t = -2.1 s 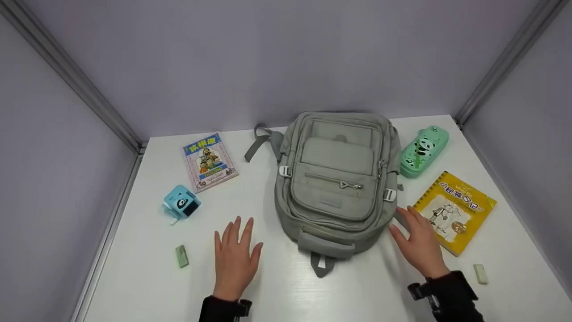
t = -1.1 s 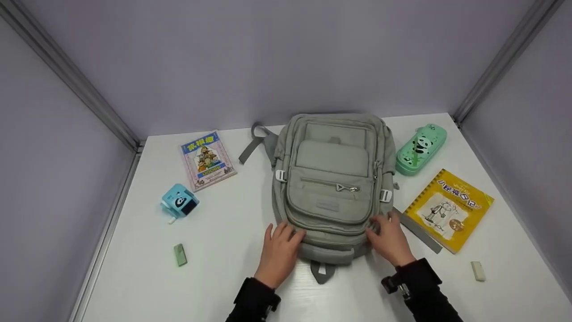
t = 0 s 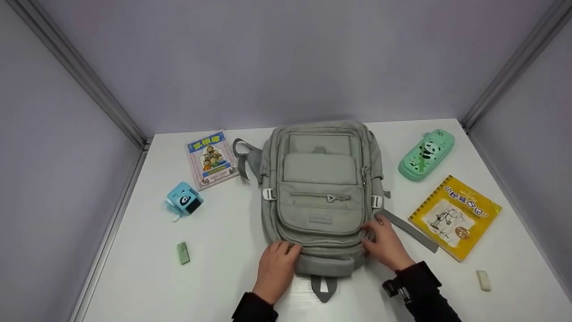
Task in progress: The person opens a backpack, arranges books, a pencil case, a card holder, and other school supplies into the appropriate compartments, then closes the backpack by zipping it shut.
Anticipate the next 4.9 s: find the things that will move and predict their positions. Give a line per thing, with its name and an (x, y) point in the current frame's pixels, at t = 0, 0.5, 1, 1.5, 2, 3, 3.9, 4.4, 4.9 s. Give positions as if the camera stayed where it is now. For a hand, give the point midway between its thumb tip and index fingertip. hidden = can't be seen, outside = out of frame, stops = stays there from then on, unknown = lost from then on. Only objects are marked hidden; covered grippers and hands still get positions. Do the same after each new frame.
left hand: (297, 248) (299, 247) (298, 246) (298, 246) (299, 245) (298, 246) (302, 248) (316, 253) (298, 257)
right hand: (364, 232) (389, 191) (385, 195) (389, 210) (387, 236) (321, 262) (340, 248) (331, 255) (332, 259)

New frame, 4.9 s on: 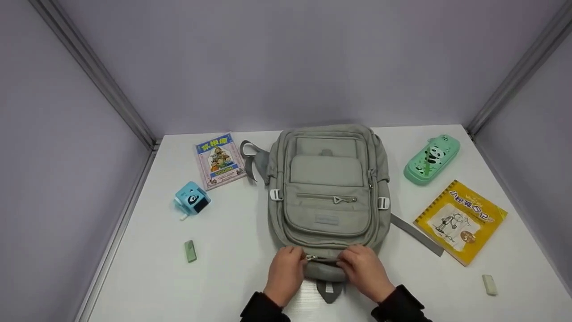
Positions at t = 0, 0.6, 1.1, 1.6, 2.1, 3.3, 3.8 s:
gray-green backpack: (328, 197) (327, 197) (328, 198) (335, 204) (341, 205) stops
left hand: (305, 257) (266, 238) (270, 240) (269, 221) (268, 202) (329, 270) (328, 248)
right hand: (338, 260) (330, 257) (302, 255) (333, 278) (344, 283) (361, 275) (361, 241)

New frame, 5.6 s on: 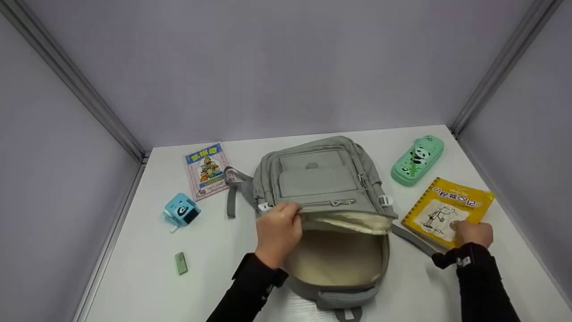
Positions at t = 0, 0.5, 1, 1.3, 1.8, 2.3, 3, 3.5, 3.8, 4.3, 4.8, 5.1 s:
yellow cartoon book: (448, 212) (447, 234) (368, 271) (335, 240) (328, 228) (323, 218) stops
pink illustrated book: (209, 171) (209, 171) (209, 171) (209, 171) (209, 171) (209, 171) (209, 171) (209, 171) (209, 167) (208, 168) (207, 181) (206, 185)
blue panda pencil sharpener: (181, 210) (181, 210) (181, 210) (181, 210) (181, 210) (181, 210) (181, 210) (181, 210) (181, 210) (181, 210) (170, 207) (169, 209)
left hand: (297, 206) (294, 182) (293, 181) (294, 182) (294, 186) (292, 187) (290, 202) (270, 210) (228, 189) (219, 194) (216, 208) (209, 208)
right hand: (461, 219) (469, 227) (388, 260) (353, 229) unknown

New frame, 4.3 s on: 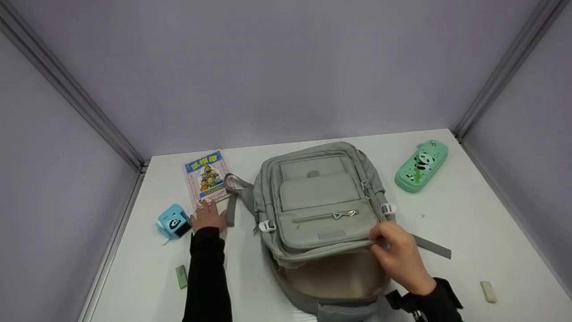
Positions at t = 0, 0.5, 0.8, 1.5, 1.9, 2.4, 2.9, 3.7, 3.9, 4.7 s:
pink illustrated book: (208, 179) (208, 192) (207, 196) (204, 198) (204, 192) (220, 231) (290, 309) (329, 235) (336, 232) hidden
left hand: (221, 205) (218, 219) (210, 219) (204, 221) (194, 210) (185, 247) (239, 295) (308, 231) (314, 226) (250, 232)
right hand: (374, 241) (373, 240) (373, 240) (371, 241) (370, 237) (366, 209) (365, 195) (364, 198) (365, 205) (368, 247)

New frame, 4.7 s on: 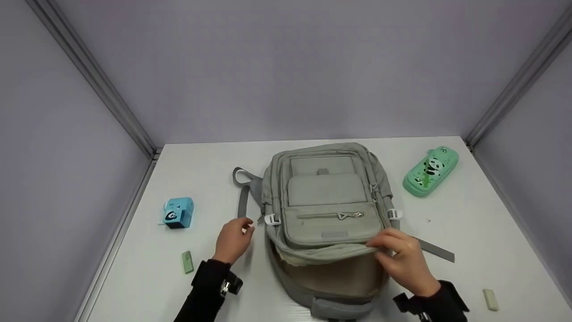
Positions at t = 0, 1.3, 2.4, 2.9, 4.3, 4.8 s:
left hand: (257, 225) (263, 222) (270, 274) (315, 294) (321, 285) (327, 290)
right hand: (373, 246) (345, 286) (345, 284) (344, 284) (339, 291) (348, 288)

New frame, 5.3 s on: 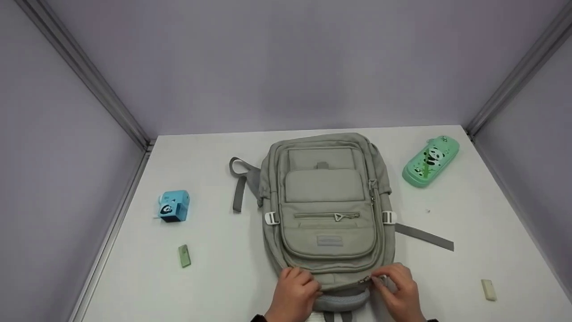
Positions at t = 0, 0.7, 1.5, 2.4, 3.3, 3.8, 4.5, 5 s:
left hand: (322, 289) (306, 291) (300, 293) (303, 292) (306, 292) (307, 292) (308, 289) (308, 286)
right hand: (371, 274) (394, 247) (391, 206) (392, 208) (390, 213) (372, 185) (368, 188) (377, 195)

